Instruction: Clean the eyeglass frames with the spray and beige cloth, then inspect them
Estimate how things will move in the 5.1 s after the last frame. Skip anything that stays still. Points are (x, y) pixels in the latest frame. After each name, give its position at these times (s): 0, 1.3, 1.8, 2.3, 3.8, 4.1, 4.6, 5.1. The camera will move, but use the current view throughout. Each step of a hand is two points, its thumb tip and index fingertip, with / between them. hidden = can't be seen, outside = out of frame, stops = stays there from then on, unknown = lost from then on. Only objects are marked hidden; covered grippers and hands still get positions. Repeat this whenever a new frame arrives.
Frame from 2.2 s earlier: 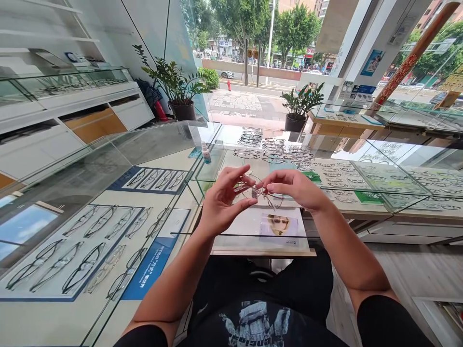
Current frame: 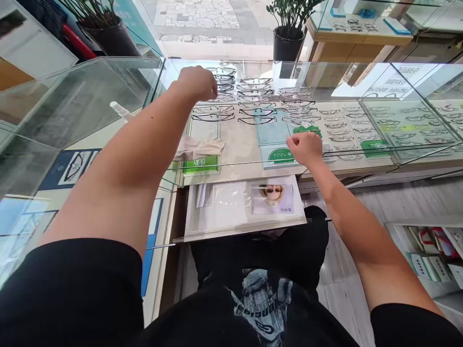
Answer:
thin metal-rimmed eyeglasses: hidden hidden (254, 234) (237, 245) (269, 279) (271, 272) (266, 252) (252, 249)
right hand: (290, 138)/(295, 150) (293, 136)/(300, 144) (286, 135)/(304, 151) (241, 245)/(246, 245) (263, 270)/(273, 267) (265, 262)/(273, 264) (268, 252)/(273, 256) (257, 256)/(259, 256)

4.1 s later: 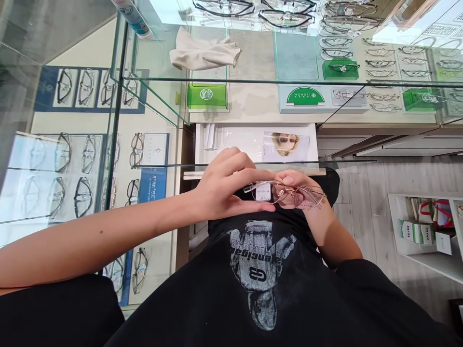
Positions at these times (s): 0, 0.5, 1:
thin metal-rimmed eyeglasses: (284, 194) (283, 170) (267, 168)
left hand: (276, 217)/(269, 182) (271, 182)/(262, 172) (273, 174)/(258, 183)
right hand: (280, 183)/(285, 191) (287, 166)/(289, 178) (273, 174)/(273, 180)

